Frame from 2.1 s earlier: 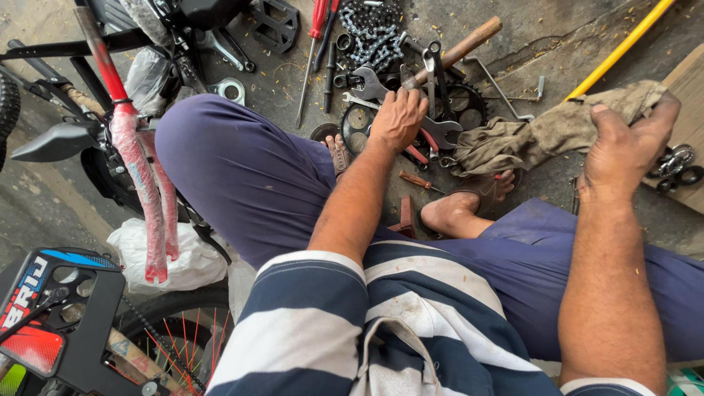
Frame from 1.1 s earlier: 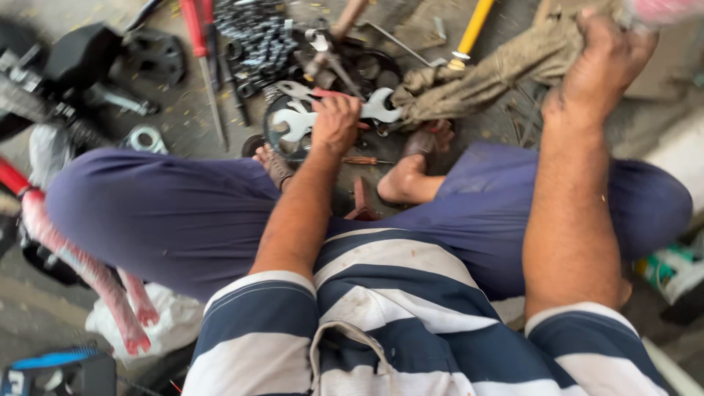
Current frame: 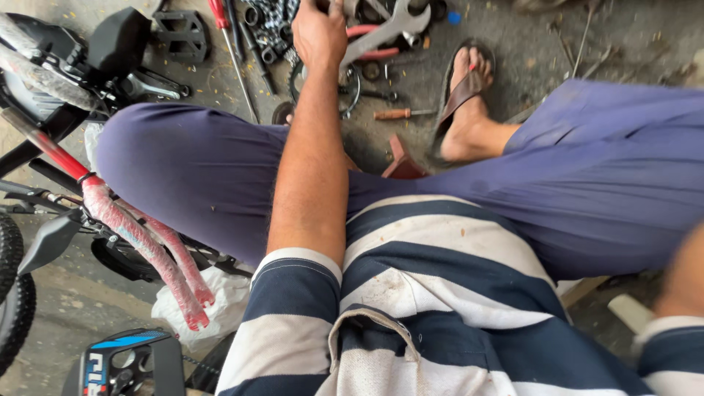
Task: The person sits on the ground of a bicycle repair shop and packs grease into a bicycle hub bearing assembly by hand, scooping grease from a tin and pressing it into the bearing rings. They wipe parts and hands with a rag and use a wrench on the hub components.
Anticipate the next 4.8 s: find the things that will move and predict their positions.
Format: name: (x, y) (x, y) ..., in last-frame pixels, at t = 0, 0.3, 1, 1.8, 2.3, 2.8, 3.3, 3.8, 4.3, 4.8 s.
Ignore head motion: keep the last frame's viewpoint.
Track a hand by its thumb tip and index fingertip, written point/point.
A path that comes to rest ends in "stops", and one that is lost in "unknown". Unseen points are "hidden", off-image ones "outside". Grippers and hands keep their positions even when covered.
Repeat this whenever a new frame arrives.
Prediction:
small black bearing cup: hidden hidden hidden hidden hidden hidden outside outside (427, 49) (434, 14)
left hand: outside (363, 36)/(359, 26) (450, 14)/outside outside outside/(364, 18) outside (436, 17)/outside outside outside/(436, 39) (450, 18)/(447, 0)

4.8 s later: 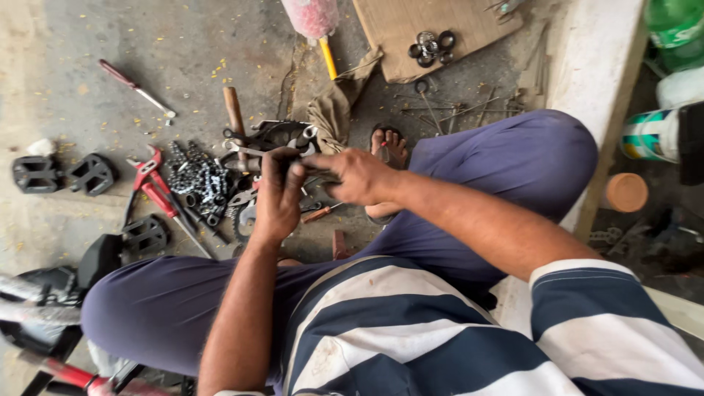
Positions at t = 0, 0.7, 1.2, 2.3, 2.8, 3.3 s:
dirty khaki rag: (333, 113) (330, 132) (347, 158) (347, 158) (347, 158) hidden
small black bearing cup: (290, 167) (295, 141) hidden hidden hidden hidden
left hand: (300, 165)/(296, 155) (309, 150)/(298, 125) (333, 155)/(329, 139) (565, 7)/outside outside outside
right hand: (325, 189)/(299, 165) (346, 179)/(348, 166) (470, 256)/(482, 251) (598, 88)/(625, 73) (584, 92)/(612, 82) (617, 20)/outside

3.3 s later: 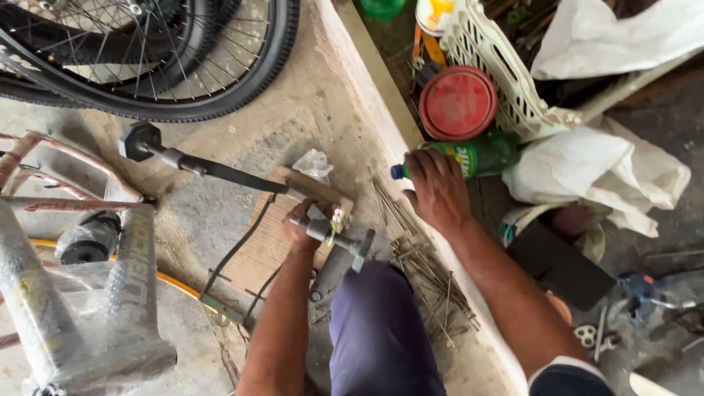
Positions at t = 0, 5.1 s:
green Sprite bottle: (462, 158) (380, 27)
right hand: (406, 193)/(409, 159) (456, 62)/outside

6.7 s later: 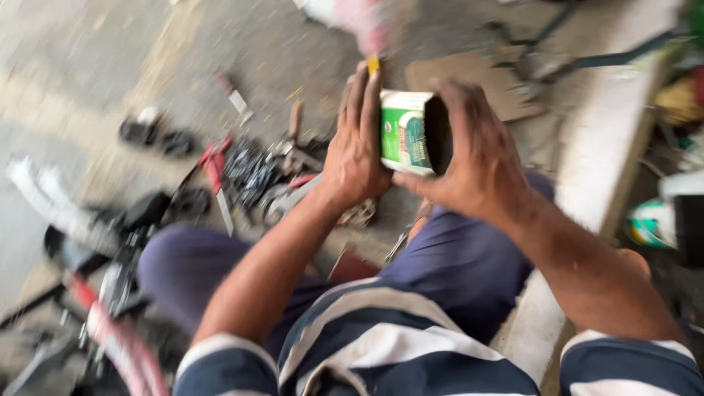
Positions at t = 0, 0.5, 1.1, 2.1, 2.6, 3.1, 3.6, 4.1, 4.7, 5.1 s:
white and green grease tin: (414, 133) (347, 169) (357, 164) (350, 156) (411, 186) (404, 190) stops
left hand: (400, 165)/(366, 84) (348, 177)/(310, 136) (336, 166)/(338, 140) (355, 177)/(318, 132) (412, 204)/(398, 163) (355, 173)/(352, 164) (269, 181)/(248, 179) (274, 114)/(264, 116) (326, 154)/(336, 131) (323, 153)/(334, 131)
right hand: (412, 181)/(447, 87) (397, 204)/(395, 152) (364, 245)/(369, 213) (421, 228)/(401, 170) (477, 171)/(488, 118) (489, 176)/(484, 139) (503, 92)/(424, 107) (478, 103)/(409, 106) (364, 167)/(356, 145) (357, 164)/(344, 150)

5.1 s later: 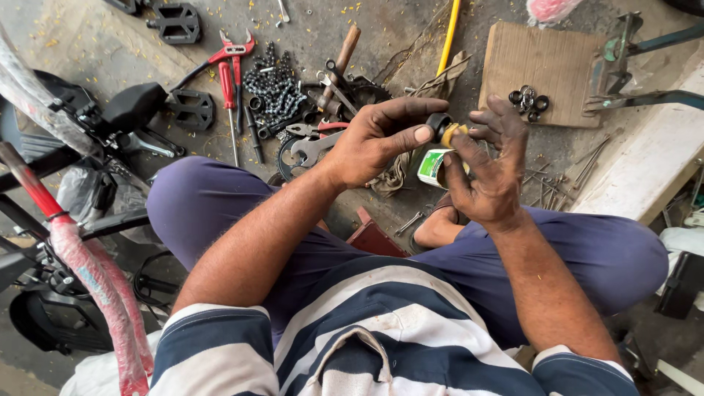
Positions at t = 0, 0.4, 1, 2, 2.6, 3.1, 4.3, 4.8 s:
left hand: (427, 134)/(443, 106) (424, 133)/(441, 103) (421, 146)/(431, 114) (419, 138)/(424, 110) (419, 134)/(426, 104) (420, 135)/(418, 108) (424, 146)/(438, 123) (421, 149)/(424, 118)
right hand: (450, 152)/(451, 136) (439, 180)/(460, 138) (448, 188)/(508, 111) (438, 190)/(494, 110) (442, 173)/(486, 123) (432, 186)/(500, 113) (434, 184)/(452, 135) (432, 175)/(458, 142)

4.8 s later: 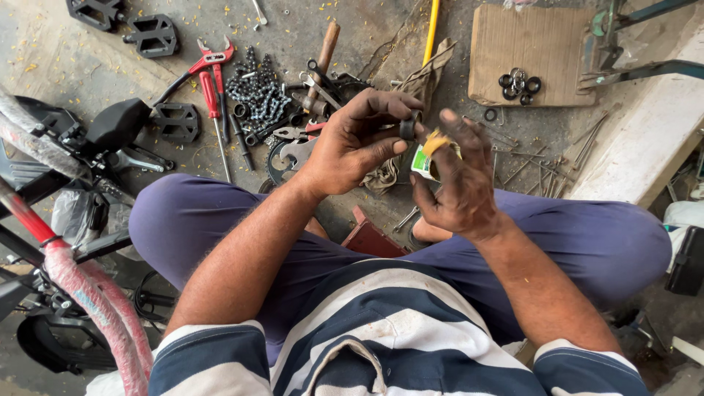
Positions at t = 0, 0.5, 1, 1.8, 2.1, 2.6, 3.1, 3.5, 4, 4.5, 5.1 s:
small black bearing cup: (409, 128) (407, 129) (404, 130) (401, 129) (413, 138) (400, 121) (397, 118) (400, 123) (389, 106) (423, 136) (420, 141)
left hand: (402, 147)/(401, 115) (399, 148)/(402, 119) (399, 148)/(394, 121) (394, 146)/(393, 115) (400, 148)/(408, 113) (392, 141)/(394, 102) (397, 142)/(391, 105) (402, 142)/(394, 108) (397, 121)/(382, 94) (431, 150)/(414, 124) (423, 140)/(412, 141)
right hand: (417, 172)/(437, 138) (426, 188)/(458, 113) (416, 178)/(427, 139) (409, 179)/(424, 142) (424, 190)/(495, 112) (413, 210)/(485, 121) (410, 209)/(472, 125) (415, 191)/(434, 123) (433, 190)/(467, 104) (462, 210)/(465, 111) (422, 219)/(446, 118)

